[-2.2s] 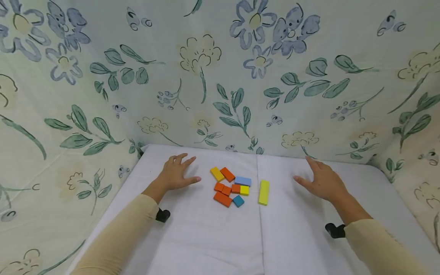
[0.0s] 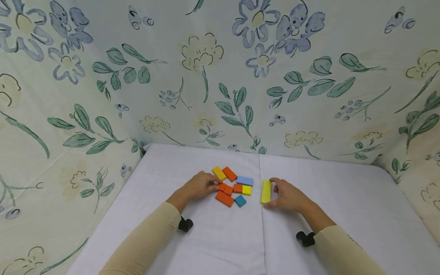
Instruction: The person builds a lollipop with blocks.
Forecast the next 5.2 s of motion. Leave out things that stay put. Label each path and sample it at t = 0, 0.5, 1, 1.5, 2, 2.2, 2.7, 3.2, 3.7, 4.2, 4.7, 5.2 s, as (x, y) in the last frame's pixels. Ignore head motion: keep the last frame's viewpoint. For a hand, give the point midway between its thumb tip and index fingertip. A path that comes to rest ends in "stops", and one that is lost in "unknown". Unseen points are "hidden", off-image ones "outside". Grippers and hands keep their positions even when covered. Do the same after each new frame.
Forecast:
long yellow block: (266, 192) (265, 192) (258, 197) (245, 211) (236, 221) (235, 223) stops
small orange square block: (221, 186) (221, 186) (221, 186) (221, 186) (221, 186) (221, 186) (221, 187) (220, 185) (220, 185) (222, 191) (228, 207) (232, 203)
left hand: (224, 187) (224, 187) (224, 187) (224, 187) (224, 187) (224, 187) (224, 187) (223, 187) (222, 187) (224, 194) (228, 209) (234, 206)
right hand: (270, 195) (269, 195) (260, 200) (247, 213) (238, 223) (237, 225) stops

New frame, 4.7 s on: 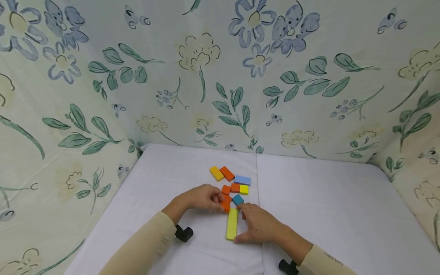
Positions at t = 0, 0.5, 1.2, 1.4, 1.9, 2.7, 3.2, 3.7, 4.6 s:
light blue rectangular block: (243, 180) (243, 180) (243, 180) (243, 180) (243, 180) (243, 180) (242, 179) (246, 180) (232, 200)
left hand: (226, 209) (231, 205) (235, 205) (235, 205) (237, 208) (239, 218) stops
right hand: (237, 226) (237, 226) (238, 226) (238, 226) (239, 226) (255, 185) (251, 184) (254, 183) (242, 204)

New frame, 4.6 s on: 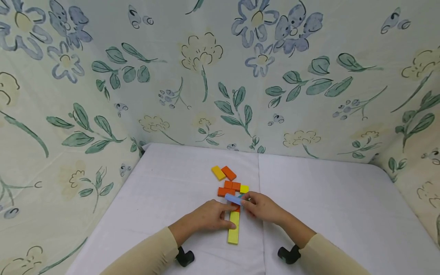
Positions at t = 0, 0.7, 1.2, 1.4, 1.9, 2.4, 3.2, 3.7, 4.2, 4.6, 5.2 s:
right hand: (244, 204) (242, 206) (244, 201) (245, 202) (245, 203) (245, 202) (245, 202) (248, 188) (238, 185) (239, 185) (240, 189)

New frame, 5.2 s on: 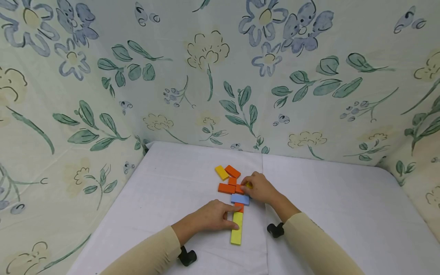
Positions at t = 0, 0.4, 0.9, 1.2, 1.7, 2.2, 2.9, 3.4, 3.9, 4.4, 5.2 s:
right hand: (244, 189) (241, 191) (242, 189) (251, 182) (259, 192) (257, 191) (252, 192) (252, 193) (252, 193) (252, 187) (238, 170)

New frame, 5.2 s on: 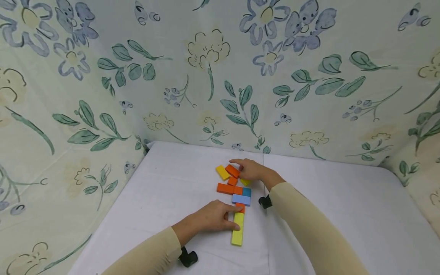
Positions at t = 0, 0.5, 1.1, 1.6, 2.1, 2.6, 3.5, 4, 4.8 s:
orange rectangular block: (232, 171) (232, 170) (246, 169) (257, 186) (256, 190) stops
right hand: (239, 170) (236, 172) (250, 172) (260, 189) stops

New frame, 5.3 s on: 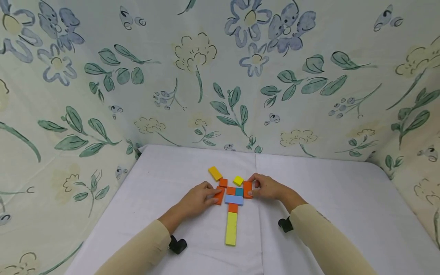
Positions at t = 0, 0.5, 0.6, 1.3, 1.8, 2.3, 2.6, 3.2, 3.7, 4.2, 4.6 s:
orange rectangular block: (219, 196) (222, 189) stops
small orange square block: (223, 183) (226, 178) (227, 176) stops
left hand: (223, 197) (226, 190) (227, 189) stops
right hand: (252, 189) (252, 190) (252, 189) (252, 189) (251, 189) (246, 179) (243, 181) (238, 182) (236, 182) (234, 178) (232, 174)

